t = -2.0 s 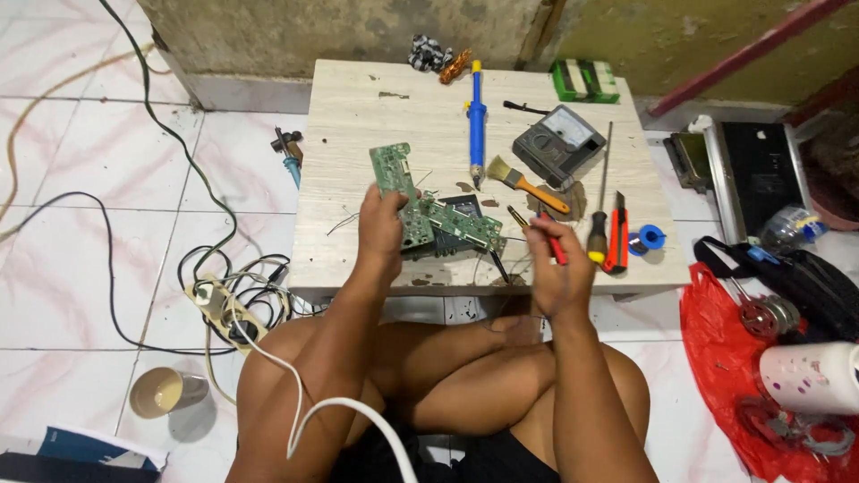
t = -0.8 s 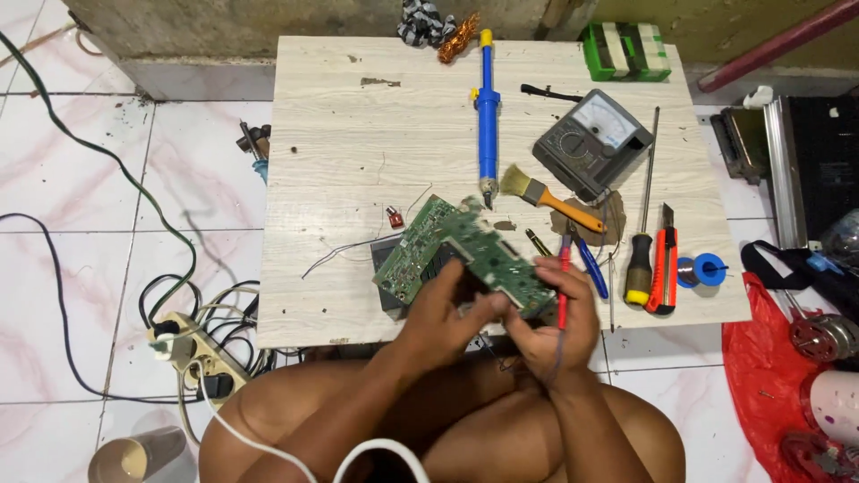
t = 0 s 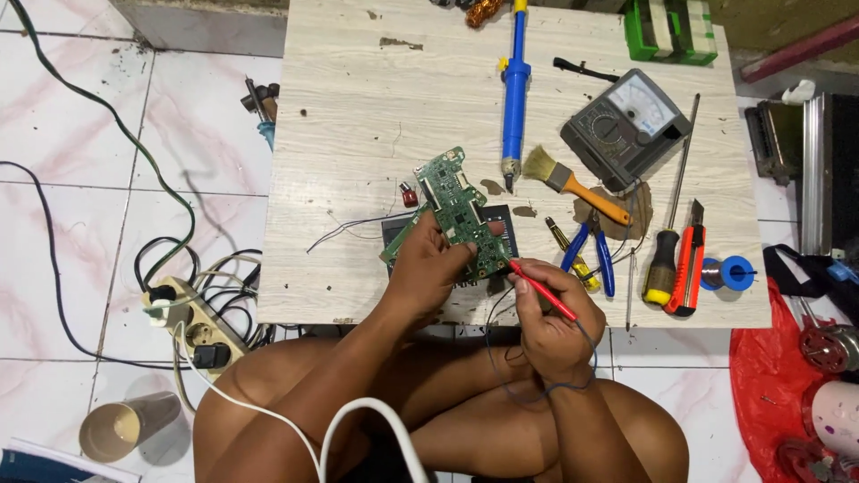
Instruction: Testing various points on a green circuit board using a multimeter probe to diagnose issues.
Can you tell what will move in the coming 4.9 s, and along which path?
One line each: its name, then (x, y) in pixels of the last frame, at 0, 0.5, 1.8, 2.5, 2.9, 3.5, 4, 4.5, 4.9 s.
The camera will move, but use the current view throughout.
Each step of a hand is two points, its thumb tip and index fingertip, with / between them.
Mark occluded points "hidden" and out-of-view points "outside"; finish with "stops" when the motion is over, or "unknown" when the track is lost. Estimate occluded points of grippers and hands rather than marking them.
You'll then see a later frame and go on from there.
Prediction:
left hand: (491, 243)/(466, 228) (495, 250)/(483, 231) (494, 251)/(484, 236) (497, 254)/(493, 220) (488, 254)/(488, 222) (492, 253)/(489, 208) (496, 250)/(487, 202) (490, 251)/(483, 206) (492, 253)/(486, 211)
right hand: (522, 277)/(527, 272) (514, 273)/(512, 273) (513, 274)/(513, 274) (512, 275)/(513, 273) (517, 277)/(516, 275) (520, 276)/(517, 276) (524, 274)/(521, 273) (510, 273)/(510, 275) (510, 275)/(508, 275)

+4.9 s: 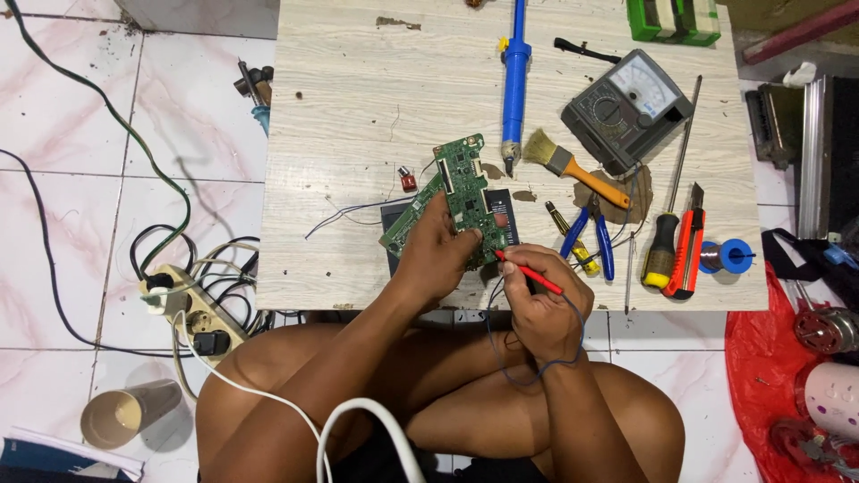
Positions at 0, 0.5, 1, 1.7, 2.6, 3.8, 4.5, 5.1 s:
green circuit board with white connectors: (468, 200) (470, 199) (473, 198) (469, 195) (482, 221) (438, 225) (457, 195) (456, 205)
red multimeter probe: (532, 274) (533, 274) (533, 276) (530, 274) (604, 310) (542, 299) (532, 289) (515, 291)
left hand: (491, 235)/(484, 192) (477, 235)/(483, 198) (478, 235)/(483, 196) (485, 230)/(472, 188) (478, 255)/(469, 237) (440, 246)/(442, 190) (454, 244)/(434, 173) (461, 260)/(439, 172)
right hand: (509, 257)/(506, 258) (511, 260)/(508, 258) (507, 259)/(508, 257) (505, 258)/(505, 258) (586, 294)/(588, 290) (517, 285)/(522, 278) (505, 280)/(513, 272) (495, 275)/(494, 271)

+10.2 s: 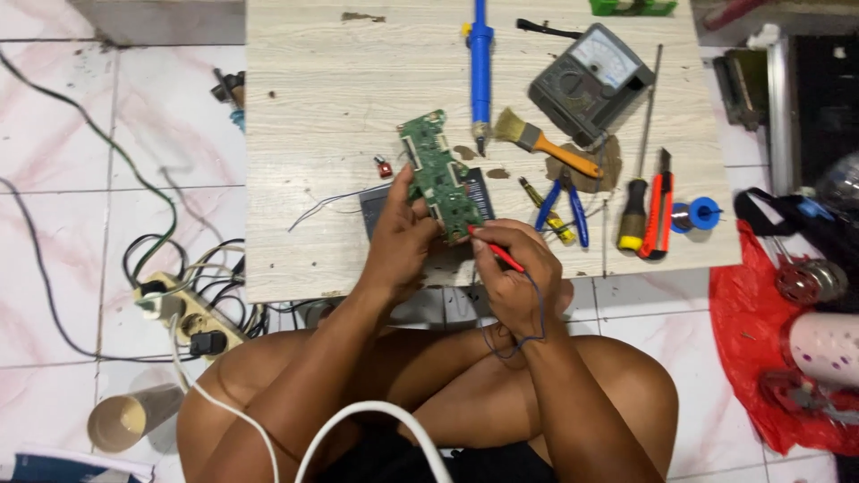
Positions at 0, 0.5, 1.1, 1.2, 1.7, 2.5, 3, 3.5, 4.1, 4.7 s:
green circuit board with white connectors: (440, 176) (442, 163) (447, 166) (446, 166) (445, 163) (448, 161) (448, 164) (463, 172) (462, 175) (449, 160)
red multimeter probe: (499, 251) (510, 243) (515, 244) (524, 239) (510, 237) (509, 236) (512, 233) (517, 232) (513, 234) (540, 223)
left hand: (440, 224)/(413, 157) (439, 220)/(435, 151) (446, 220)/(419, 160) (447, 219)/(410, 160) (451, 218)/(423, 151) (455, 214)/(429, 141) (454, 216)/(430, 143) (461, 221)/(452, 144) (452, 224)/(440, 153) (437, 211)/(422, 139)
right hand: (477, 237)/(478, 231) (493, 240)/(499, 227) (498, 242)/(499, 229) (505, 237)/(504, 221) (492, 225)/(488, 222) (489, 224)/(486, 220) (493, 219)/(491, 218) (499, 219)/(494, 214) (498, 220)/(493, 217) (523, 209)/(520, 205)

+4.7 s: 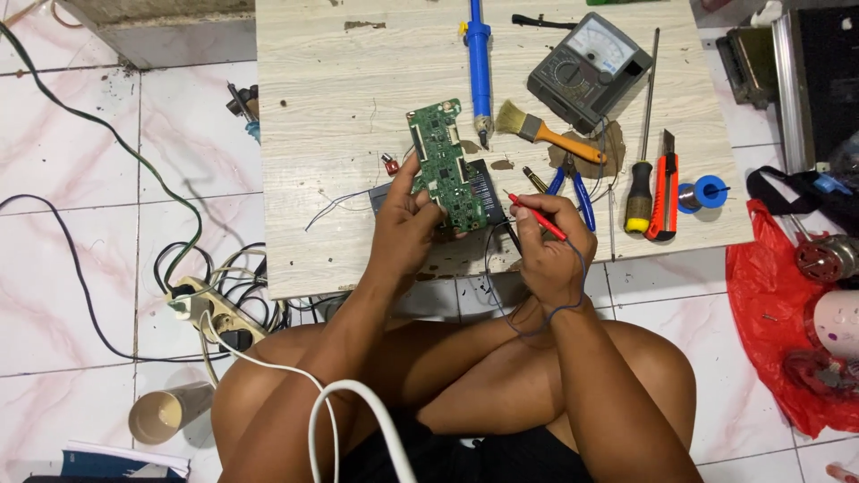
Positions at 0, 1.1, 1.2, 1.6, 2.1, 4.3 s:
green circuit board with white connectors: (447, 165) (429, 185) (426, 185) (459, 188) (469, 152) (464, 203)
red multimeter probe: (540, 219) (590, 255) (586, 257) (575, 265) (593, 271) (536, 206)
left hand: (439, 214)/(420, 147) (453, 224)/(409, 159) (450, 223)/(404, 159) (474, 226)/(434, 159) (468, 182)/(446, 139) (454, 236)/(436, 175)
right hand: (522, 206)/(519, 203) (576, 249)/(575, 239) (572, 252)/(574, 240) (552, 253)/(555, 246) (574, 259)/(567, 248) (506, 219)/(518, 187)

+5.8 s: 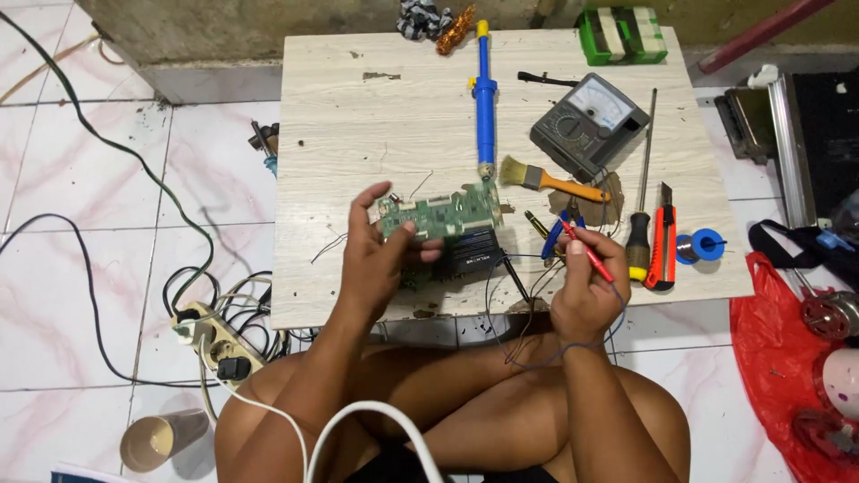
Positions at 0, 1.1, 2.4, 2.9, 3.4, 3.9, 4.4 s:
green circuit board with white connectors: (438, 216) (469, 237) (469, 237) (469, 237) (447, 221) (462, 231) (451, 230)
narrow green circuit board: (413, 272) (413, 272) (413, 272) (413, 272) (413, 272) (370, 167) (363, 173)
red multimeter probe: (588, 252) (669, 271) (654, 294) (590, 305) (536, 221) (553, 217) (539, 220)
black multimeter probe: (515, 279) hidden hidden hidden hidden hidden (348, 215)
left hand: (408, 225)/(391, 190) (532, 337)/(543, 279) (434, 285)/(404, 253) (391, 250)/(407, 241) (396, 249)/(390, 198) (372, 237)/(367, 187) (353, 200)/(347, 181)
right hand: (574, 243)/(577, 232) (716, 254)/(676, 269) (661, 272)/(633, 260) (572, 271)/(550, 263) (487, 240)/(515, 208) (514, 229)/(535, 203) (501, 229)/(519, 204)

